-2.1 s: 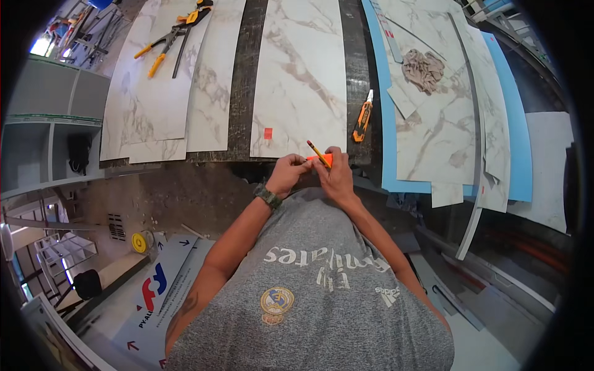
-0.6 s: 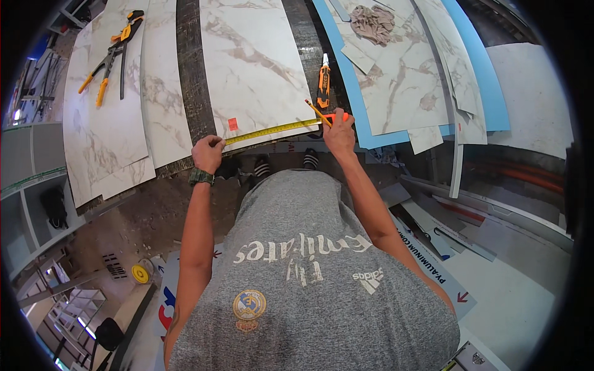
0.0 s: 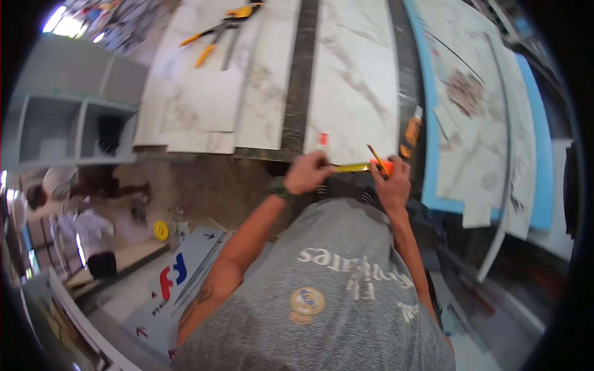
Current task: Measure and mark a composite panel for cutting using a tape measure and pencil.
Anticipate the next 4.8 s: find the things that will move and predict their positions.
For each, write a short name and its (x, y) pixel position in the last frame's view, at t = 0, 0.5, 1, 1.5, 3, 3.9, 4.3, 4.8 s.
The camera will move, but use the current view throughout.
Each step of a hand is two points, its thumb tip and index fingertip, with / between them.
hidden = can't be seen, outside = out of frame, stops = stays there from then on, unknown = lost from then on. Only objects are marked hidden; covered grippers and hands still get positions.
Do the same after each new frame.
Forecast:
orange tape measure: (382, 168) (348, 175) (328, 184) (297, 189) (481, 163) (485, 170) stops
yellow pencil: (378, 160) (348, 166) (329, 170) (465, 159) (459, 157) stops
marble-patterned panel with red sticker: (355, 79) (355, 79) (355, 79) (355, 79) (355, 79) (361, 65) (349, 62) (361, 67)
left hand: (328, 170)/(323, 167) (328, 178)/(328, 171) (319, 180)/(329, 178) (293, 182)/(302, 182) (325, 240)/(320, 239) (318, 132)/(298, 130) (319, 130)/(309, 133) (350, 128)/(354, 127)
right hand: (373, 168)/(387, 159) (338, 180)/(353, 167) (332, 191)/(344, 171) (462, 162)/(466, 163) (476, 158)/(487, 154) (386, 194)/(383, 190) (370, 171)/(360, 170) (412, 154)/(413, 142)

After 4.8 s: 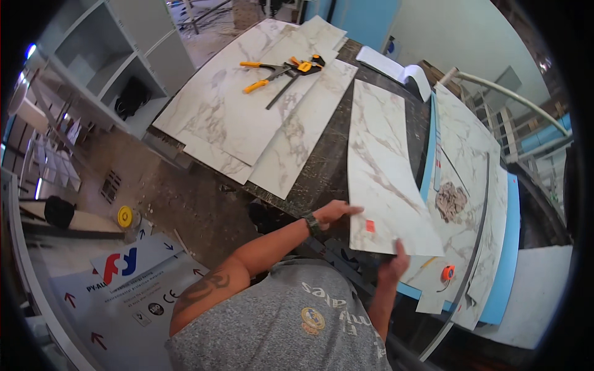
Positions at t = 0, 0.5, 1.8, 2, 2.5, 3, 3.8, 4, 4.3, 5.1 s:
orange tape measure: (447, 273) (447, 273) (447, 273) (447, 273) (447, 273) (447, 273) (450, 271) (447, 270) (447, 270) (467, 273)
marble-patterned panel with red sticker: (381, 162) (424, 226) (335, 179) (336, 180) (309, 177) stops
left hand: (357, 207)/(358, 208) (362, 162)/(372, 166) (280, 178)/(281, 176) (275, 181)/(276, 180) (262, 195)/(261, 193) (265, 193)/(262, 189) (265, 235)/(258, 232) (261, 263)/(255, 261) (271, 280)/(266, 276) (285, 271)/(280, 267)
right hand: (397, 243)/(400, 234) (466, 323)/(468, 307) (424, 218)/(423, 213) (426, 217)/(425, 212) (417, 227)/(419, 222) (416, 217)/(428, 214) (440, 266)/(449, 266) (440, 268)/(450, 270) (440, 269)/(451, 272) (474, 274)/(468, 262)

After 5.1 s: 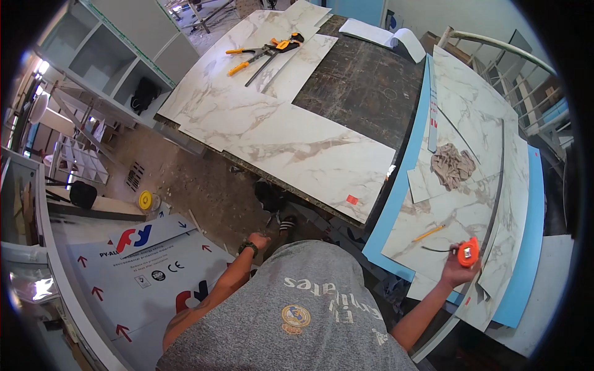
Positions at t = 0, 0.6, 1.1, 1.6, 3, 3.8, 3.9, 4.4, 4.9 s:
orange tape measure: (469, 252) (363, 231) (320, 209) (249, 189) (258, 205) (201, 160) (203, 159) (241, 156) (247, 155)
marble-patterned panel with red sticker: (295, 148) (295, 148) (295, 148) (295, 148) (294, 143) (278, 137) stops
left hand: (269, 240)/(266, 236) (266, 218)/(266, 216) (222, 175)/(222, 174) (198, 145)/(197, 146) (190, 133)/(188, 132) (211, 166)/(214, 165) (206, 162)/(206, 160) (194, 127)/(193, 127) (194, 126)/(195, 127)
right hand: (478, 255)/(472, 239) (370, 223)/(361, 217) (330, 207)/(325, 205) (267, 190)/(266, 191) (270, 207)/(273, 210) (207, 169)/(217, 161) (212, 168)/(222, 163) (244, 160)/(250, 163) (253, 161)/(258, 165)

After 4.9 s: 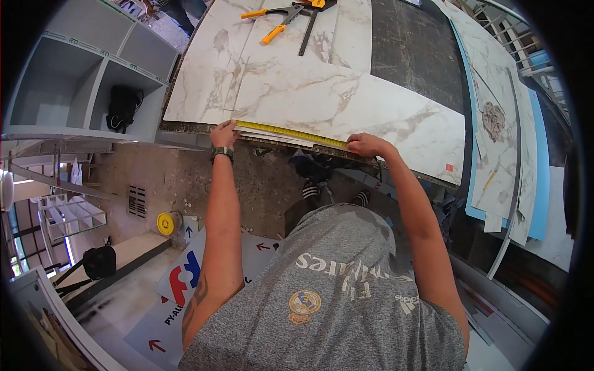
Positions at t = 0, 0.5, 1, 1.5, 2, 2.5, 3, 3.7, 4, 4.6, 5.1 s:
orange tape measure: (354, 145) (325, 135) (447, 174) (455, 174) (456, 174) (455, 175) (454, 174) (455, 180) (448, 177) (435, 193) (425, 196)
yellow pencil: (489, 180) (489, 180) (489, 180) (489, 180) (489, 180) (489, 180) (489, 180) (489, 180) (489, 180) (488, 176) (504, 180)
left hand: (232, 121)/(232, 121) (225, 123)/(226, 122) (225, 125)/(226, 125) (222, 123)/(224, 124) (221, 120)/(223, 121) (216, 118)/(218, 120) (212, 117)/(213, 119) unknown
right hand: (350, 147)/(349, 149) (329, 138)/(332, 134) (439, 173)/(443, 173) (451, 176)/(457, 176) (449, 174)/(456, 174) (448, 174)/(455, 173) (448, 172)/(457, 172) (459, 171)/(466, 172) (480, 181)/(482, 189) (481, 185)/(481, 191) (492, 183)/(491, 182)

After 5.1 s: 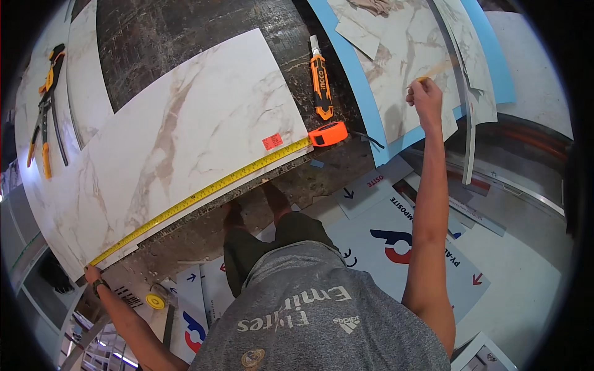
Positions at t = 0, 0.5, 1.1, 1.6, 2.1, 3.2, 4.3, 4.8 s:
orange tape measure: (328, 134) (324, 138) (318, 139) (316, 136) (315, 133) (234, 159) (70, 248) (78, 237)
yellow pencil: (432, 73) (331, 184) (325, 182) (326, 184) (325, 184) (326, 185) (88, 273) (94, 264)
left hand: (90, 245)/(93, 247) (94, 242)/(95, 244) (97, 243)/(97, 244) (100, 245)/(99, 245) (101, 246)/(99, 245) (106, 248)/(103, 245) (91, 248)/(90, 248) (95, 260)/(92, 261)
right hand: (413, 87)/(412, 86) (300, 167)/(303, 166) (296, 164)/(302, 166) (295, 162)/(300, 166) (295, 162)/(300, 166) (297, 161)/(304, 166) (78, 261)/(70, 254) (85, 247)/(79, 242)

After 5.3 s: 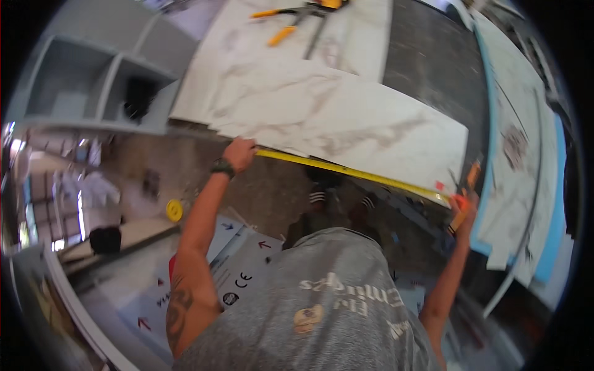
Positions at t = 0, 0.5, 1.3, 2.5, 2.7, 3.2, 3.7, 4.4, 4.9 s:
yellow pencil: (459, 219) (466, 214) (460, 214) (448, 212) (447, 213) (449, 211) (450, 210) stops
left hand: (252, 150)/(249, 149) (208, 124)/(206, 123) (209, 126)/(210, 125) unknown
right hand: (452, 193)/(460, 190) (462, 202)/(471, 199) (456, 197)/(466, 195) (448, 204)/(462, 199) (448, 204)/(462, 199) (450, 202)/(463, 200) (450, 202)/(464, 200) stops

